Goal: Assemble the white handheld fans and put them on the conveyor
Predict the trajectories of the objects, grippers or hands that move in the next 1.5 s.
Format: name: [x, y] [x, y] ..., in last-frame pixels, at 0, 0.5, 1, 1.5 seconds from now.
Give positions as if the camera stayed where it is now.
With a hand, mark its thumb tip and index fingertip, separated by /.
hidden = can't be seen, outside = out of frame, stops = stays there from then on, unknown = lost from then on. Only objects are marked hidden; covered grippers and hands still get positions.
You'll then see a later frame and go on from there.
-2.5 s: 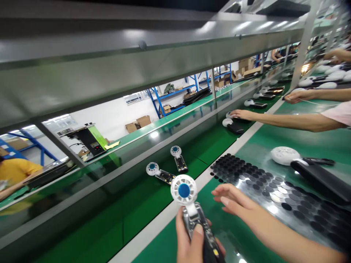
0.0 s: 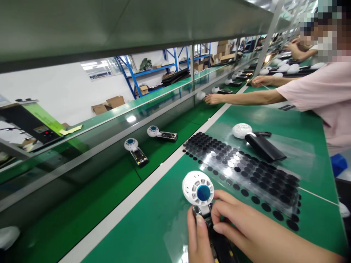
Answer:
white handheld fan with open black handle: [206, 217] [205, 214] [175, 197] [153, 184]
white handheld fan with open black handle: [162, 134] [162, 134] [162, 134] [167, 123]
left hand: [199, 214]/[193, 206] [205, 219]/[196, 205] unknown
right hand: [216, 220]/[216, 230] [217, 226]/[214, 232] [188, 135]/[187, 134] [179, 128]/[180, 126]

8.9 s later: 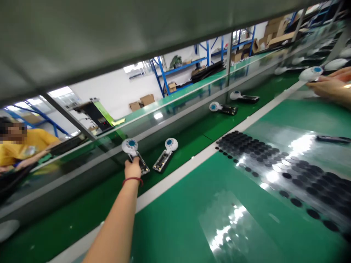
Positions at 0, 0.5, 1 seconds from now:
white handheld fan with open black handle: [135, 156] [148, 154] [148, 154]
white handheld fan with open black handle: [166, 154] [173, 149] [203, 174]
left hand: [138, 154]/[138, 156] [167, 153]/[165, 153] [210, 178]/[209, 184]

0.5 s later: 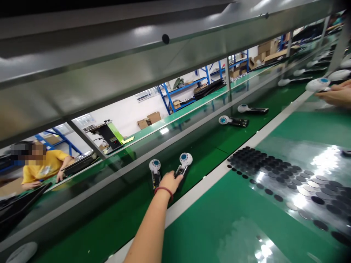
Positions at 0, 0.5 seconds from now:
white handheld fan with open black handle: [183, 167] [218, 197]
left hand: [177, 172]/[175, 172] [226, 203]/[226, 209]

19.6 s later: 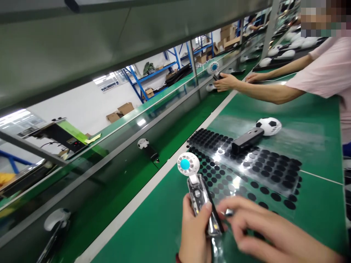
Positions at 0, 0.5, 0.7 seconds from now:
white handheld fan with open black handle: [197, 190] [207, 190] [206, 190]
left hand: [209, 199]/[199, 195] [222, 212]/[199, 197] [221, 212]/[199, 197]
right hand: [234, 239]/[241, 254] [221, 196]/[219, 203] [220, 197]/[217, 203]

